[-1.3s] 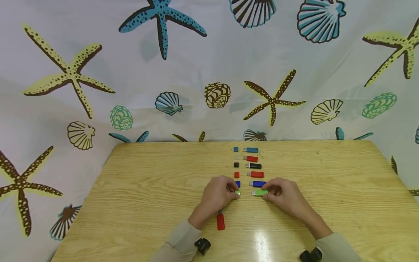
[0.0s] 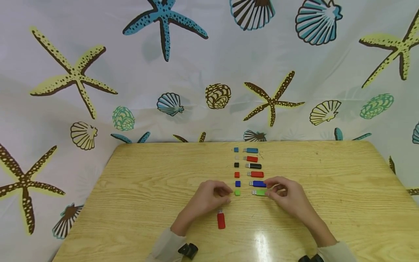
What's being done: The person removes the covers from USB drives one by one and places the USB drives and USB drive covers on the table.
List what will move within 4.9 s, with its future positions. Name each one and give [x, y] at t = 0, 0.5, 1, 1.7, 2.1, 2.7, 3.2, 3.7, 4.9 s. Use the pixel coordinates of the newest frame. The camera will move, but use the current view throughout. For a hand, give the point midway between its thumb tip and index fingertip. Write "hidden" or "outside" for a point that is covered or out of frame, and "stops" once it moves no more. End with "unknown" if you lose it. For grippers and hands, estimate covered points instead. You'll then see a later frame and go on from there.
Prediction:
red USB drive: [221, 221] [221, 221] [221, 222] [223, 218] [225, 209] [231, 204] [239, 202] [247, 199] [262, 192]
clear USB cover: [220, 211] [219, 212] [218, 213] hidden hidden [223, 202] [230, 200] [237, 199] [223, 192]
left hand: [218, 190] [213, 197] [208, 207] [207, 212] [209, 204] [213, 197] [220, 195] [227, 193] [213, 186]
right hand: [248, 182] [245, 183] [237, 190] [223, 199] [217, 199] [219, 199] [226, 195] [233, 194] [248, 187]

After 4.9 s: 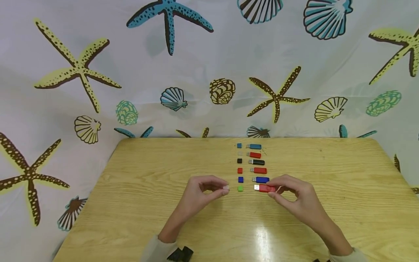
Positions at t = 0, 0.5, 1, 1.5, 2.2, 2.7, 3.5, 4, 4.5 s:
red USB drive: [265, 188] [266, 188] [266, 188] [265, 189] [266, 192] [268, 192] [265, 197] stops
clear USB cover: [226, 188] [228, 187] [232, 188] [235, 190] [235, 193] [235, 194] [240, 196] stops
left hand: [216, 182] [218, 180] [221, 181] [223, 183] [224, 187] [224, 187] [227, 191] stops
right hand: [251, 183] [252, 182] [252, 182] [251, 184] [251, 185] [253, 186] [250, 191] stops

